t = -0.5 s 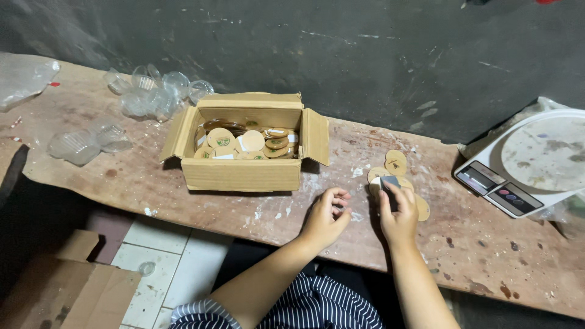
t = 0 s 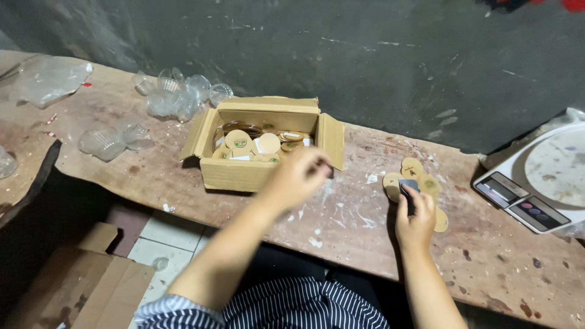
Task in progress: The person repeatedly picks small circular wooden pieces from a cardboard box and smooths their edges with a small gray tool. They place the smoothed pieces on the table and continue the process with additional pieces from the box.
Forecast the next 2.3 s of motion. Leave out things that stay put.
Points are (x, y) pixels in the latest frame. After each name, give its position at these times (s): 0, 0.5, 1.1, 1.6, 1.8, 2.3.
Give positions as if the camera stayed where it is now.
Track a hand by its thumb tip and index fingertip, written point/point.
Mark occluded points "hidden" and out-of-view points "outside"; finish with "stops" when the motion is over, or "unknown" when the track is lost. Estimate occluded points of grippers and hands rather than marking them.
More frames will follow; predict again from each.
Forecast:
small gray sanding tool: (409, 189) (412, 191) (415, 191) (447, 164) (456, 153) (450, 174)
round wooden disc with white label: hidden hidden (275, 131) (321, 217) (314, 212) (314, 212)
left hand: (325, 168)/(331, 162) (270, 150)/(274, 132) (274, 137)/(277, 132) (320, 218)/(316, 220) (314, 214)/(314, 212) (316, 211)/(319, 208)
right hand: (402, 197)/(405, 186) (404, 197)/(407, 187) (405, 196)/(410, 186) (442, 166)/(450, 162) (452, 157)/(460, 159) (440, 174)/(448, 169)

